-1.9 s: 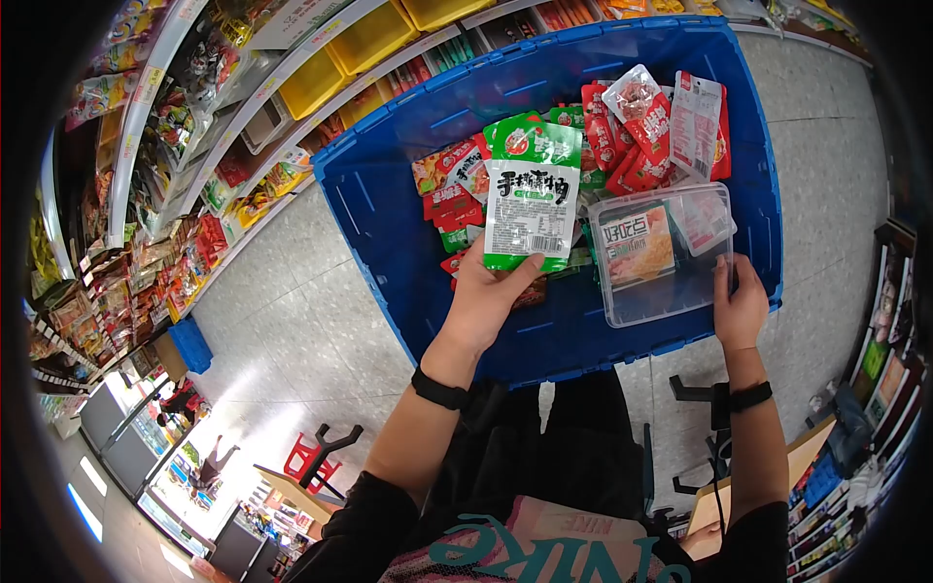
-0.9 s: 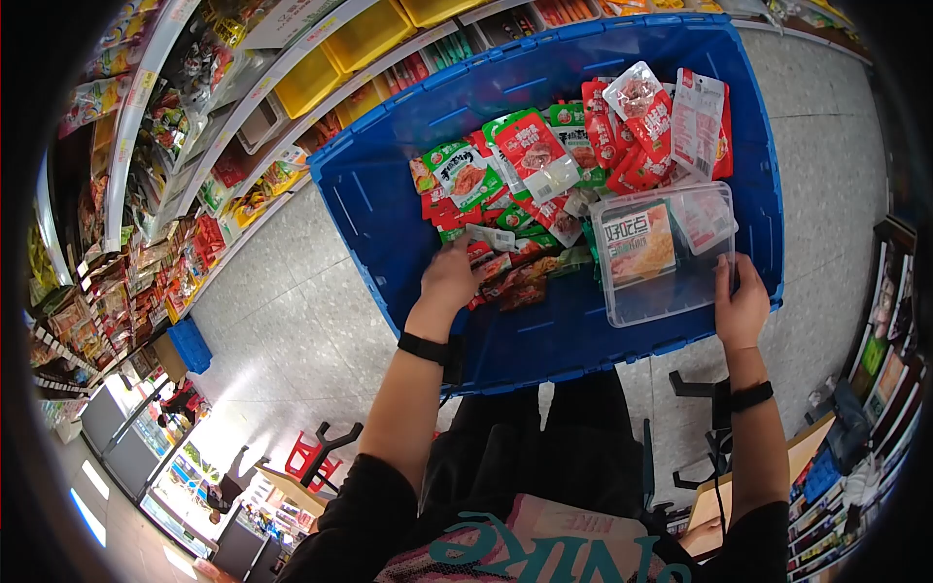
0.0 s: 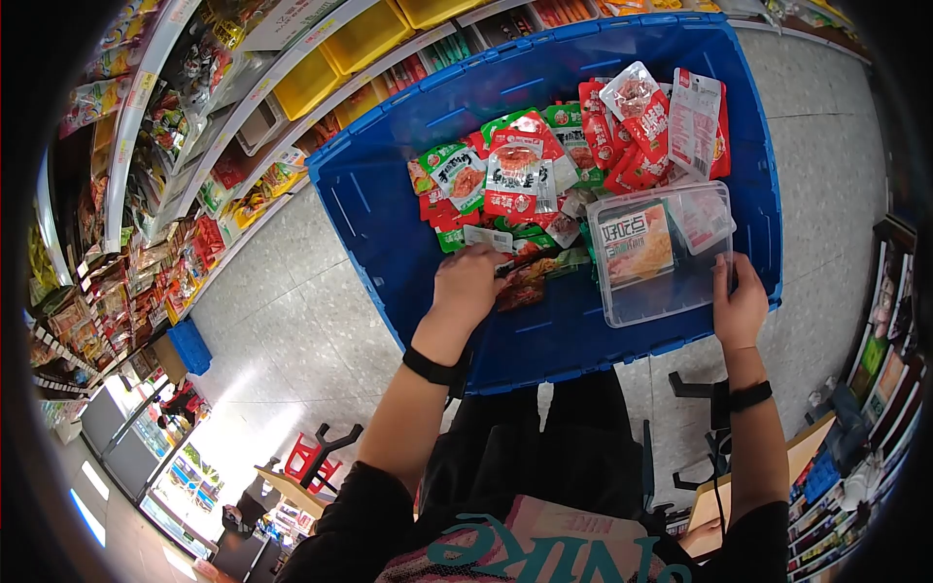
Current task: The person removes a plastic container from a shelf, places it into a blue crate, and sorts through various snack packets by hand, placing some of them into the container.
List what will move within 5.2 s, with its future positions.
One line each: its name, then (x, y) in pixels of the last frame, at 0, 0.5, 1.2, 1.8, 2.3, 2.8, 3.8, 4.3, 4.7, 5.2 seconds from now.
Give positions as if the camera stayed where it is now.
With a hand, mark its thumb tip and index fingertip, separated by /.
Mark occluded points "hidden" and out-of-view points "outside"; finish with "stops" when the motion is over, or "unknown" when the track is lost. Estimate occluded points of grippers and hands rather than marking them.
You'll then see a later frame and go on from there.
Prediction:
pair of black snack packets: hidden (485, 273) (482, 166) (496, 163) (500, 164) (498, 165) (514, 170) (538, 199) (545, 209) (462, 172)
left hand: (500, 281)/(502, 256) (513, 305)/(492, 290) (490, 246)/(500, 241) (510, 196)/(457, 180) (503, 198)/(472, 181) (502, 202)/(482, 193) (518, 216)/(512, 190) (543, 262)/(545, 229) (549, 267)/(551, 235) (475, 193)/(469, 184)

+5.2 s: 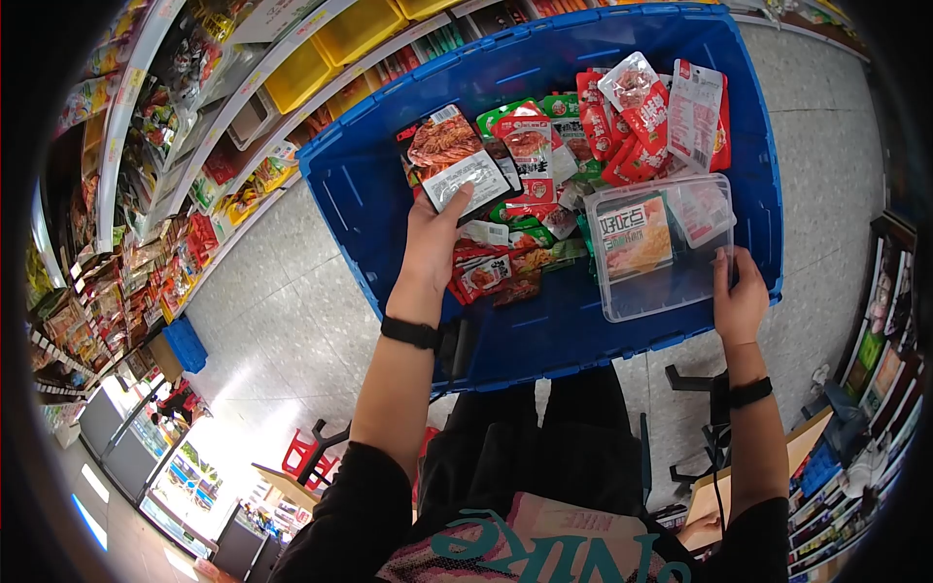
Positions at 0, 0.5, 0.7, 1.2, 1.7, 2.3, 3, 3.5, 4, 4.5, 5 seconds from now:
pair of black snack packets: (456, 162) (508, 149) stops
red and silver snack packet: (480, 273) (487, 272) (487, 271) (483, 183) (487, 155) (507, 162) (592, 221) (485, 149) (460, 149) stops
bunch of red and white snack packets: hidden hidden hidden (487, 269) (487, 269) (487, 269) (487, 269) (487, 269) (487, 269) (491, 276) (535, 166)
left hand: (470, 185)/(463, 176) (488, 267)/(465, 239) (475, 277)/(459, 259) (466, 235)/(452, 228) (483, 197)/(462, 171) (499, 204)/(491, 132) (543, 205)/(599, 172) (490, 184)/(445, 131) (474, 247)/(470, 224) (469, 257)/(467, 255) (481, 179)/(464, 186)

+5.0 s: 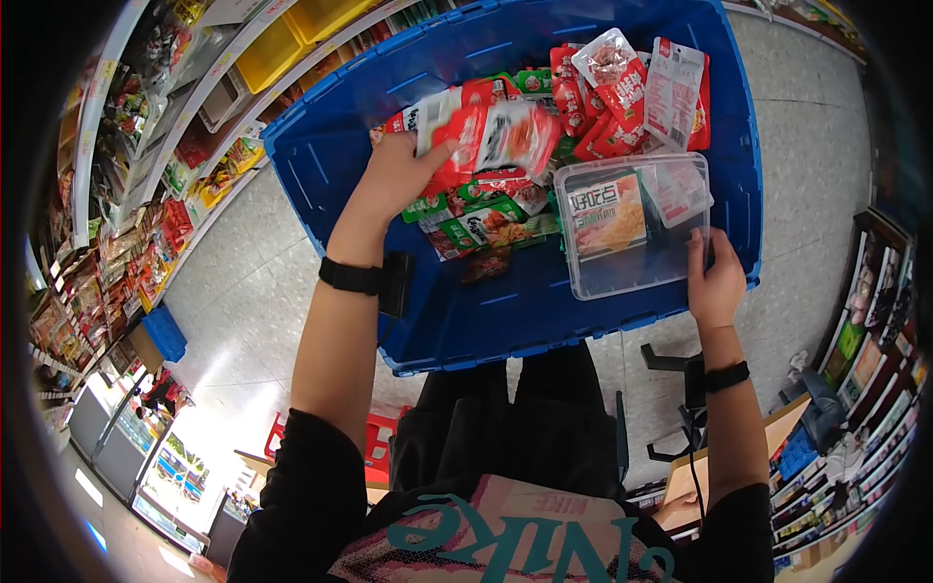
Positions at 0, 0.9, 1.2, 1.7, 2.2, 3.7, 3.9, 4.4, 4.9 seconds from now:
bunch of red and white snack packets: (499, 140) (503, 97) (503, 97) (503, 97) hidden hidden hidden hidden hidden
lime green snack packet: (520, 230) (520, 230) (517, 227) (486, 142) (447, 124) (507, 115) stops
green and white snack packet: (477, 227) (498, 215) (493, 214) (456, 186) (457, 167) (437, 147) (435, 145) (423, 156) (434, 182)
left hand: (448, 154)/(431, 161) (488, 237)/(486, 231) (484, 225)/(482, 220) (446, 180)/(437, 178) (423, 153)/(421, 154) (486, 219)/(489, 187) (475, 232)/(479, 193) (437, 193)/(417, 176) (434, 196)/(406, 195)

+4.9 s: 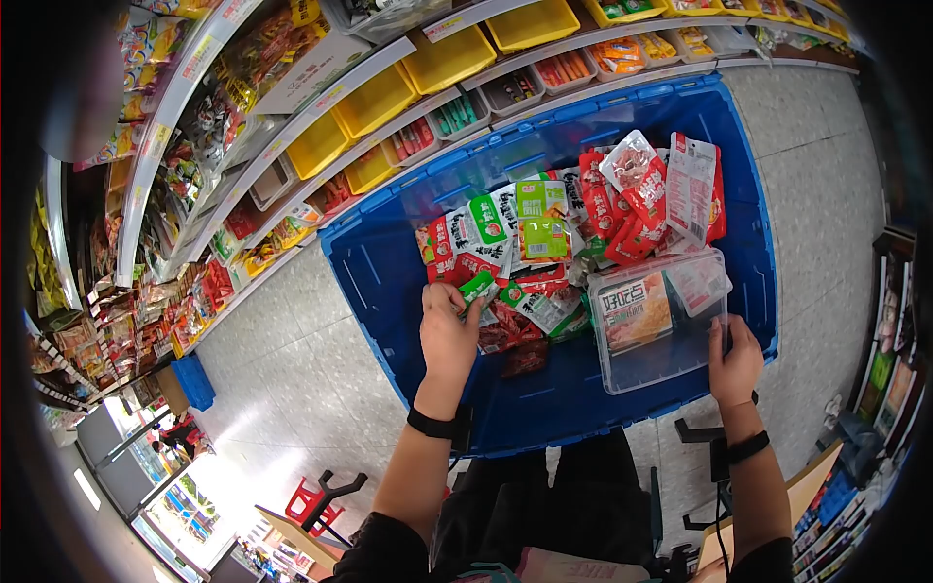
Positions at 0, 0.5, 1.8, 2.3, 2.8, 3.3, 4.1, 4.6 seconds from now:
lime green snack packet: (542, 220) (542, 220) (542, 220) (551, 217) (558, 212) (561, 212) (629, 319) (644, 293)
green and white snack packet: (478, 289) (488, 294) (473, 267) stops
left hand: (479, 302)/(454, 302) (485, 301)/(462, 299) (515, 295)/(509, 273) (539, 263)/(536, 252) (562, 246)/(555, 230) (575, 240)/(573, 232) (611, 410)/(625, 380) (605, 394)/(616, 379)

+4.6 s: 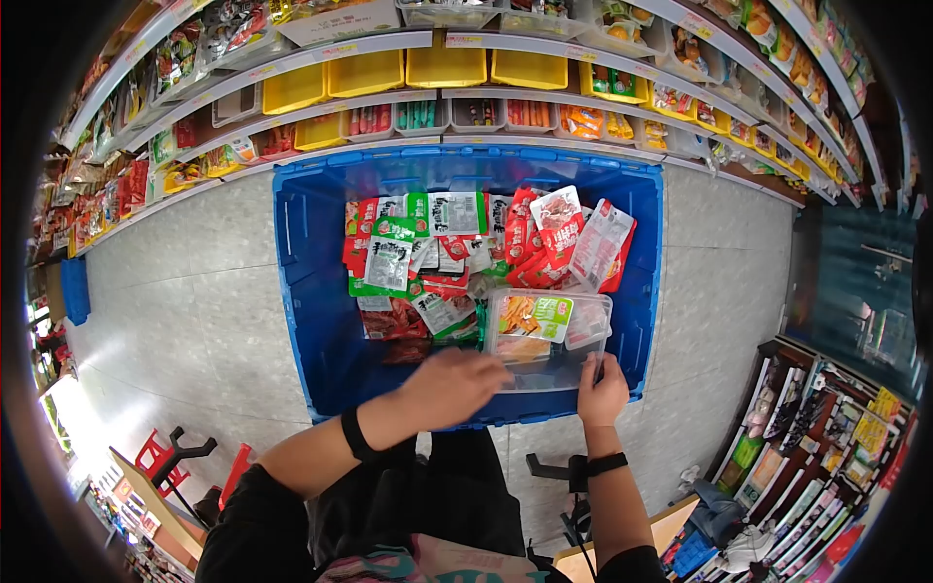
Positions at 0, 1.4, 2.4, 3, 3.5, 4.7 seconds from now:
green and white snack packet: (388, 258) (388, 258) (388, 258) (354, 230) (360, 231) hidden
left hand: (491, 388)/(503, 377) (456, 323)/(460, 309) (475, 275)/(486, 265) (472, 240)/(490, 224) (450, 303)/(461, 286) (402, 213)/(384, 227)

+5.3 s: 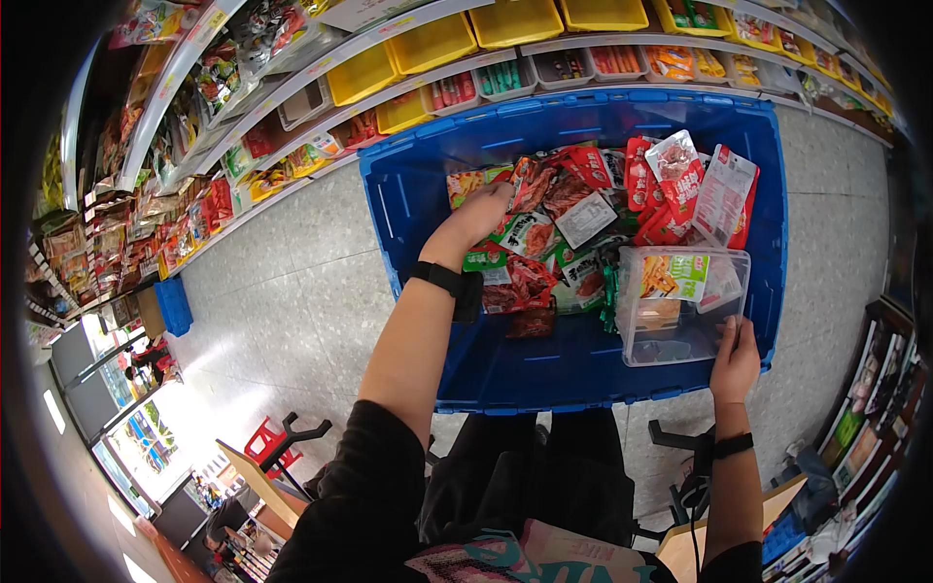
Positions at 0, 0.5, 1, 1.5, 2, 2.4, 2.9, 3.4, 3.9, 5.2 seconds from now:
lime green snack packet: (475, 185) (475, 185) (475, 185) (475, 185) (486, 185) (488, 190) (670, 268) (671, 283) stops
green and white snack packet: (528, 233) (528, 233) (528, 202) (523, 228) (511, 289) (511, 289) (511, 289) (511, 289) (511, 289) hidden
left hand: (507, 182)/(510, 196) (501, 183)/(502, 197) (531, 221)/(521, 199) (543, 212)/(516, 191) (506, 210)/(492, 193) (497, 215)/(478, 199) (637, 325)/(643, 284) (533, 242)/(514, 209) (519, 234)/(495, 203) (543, 205)/(524, 193)

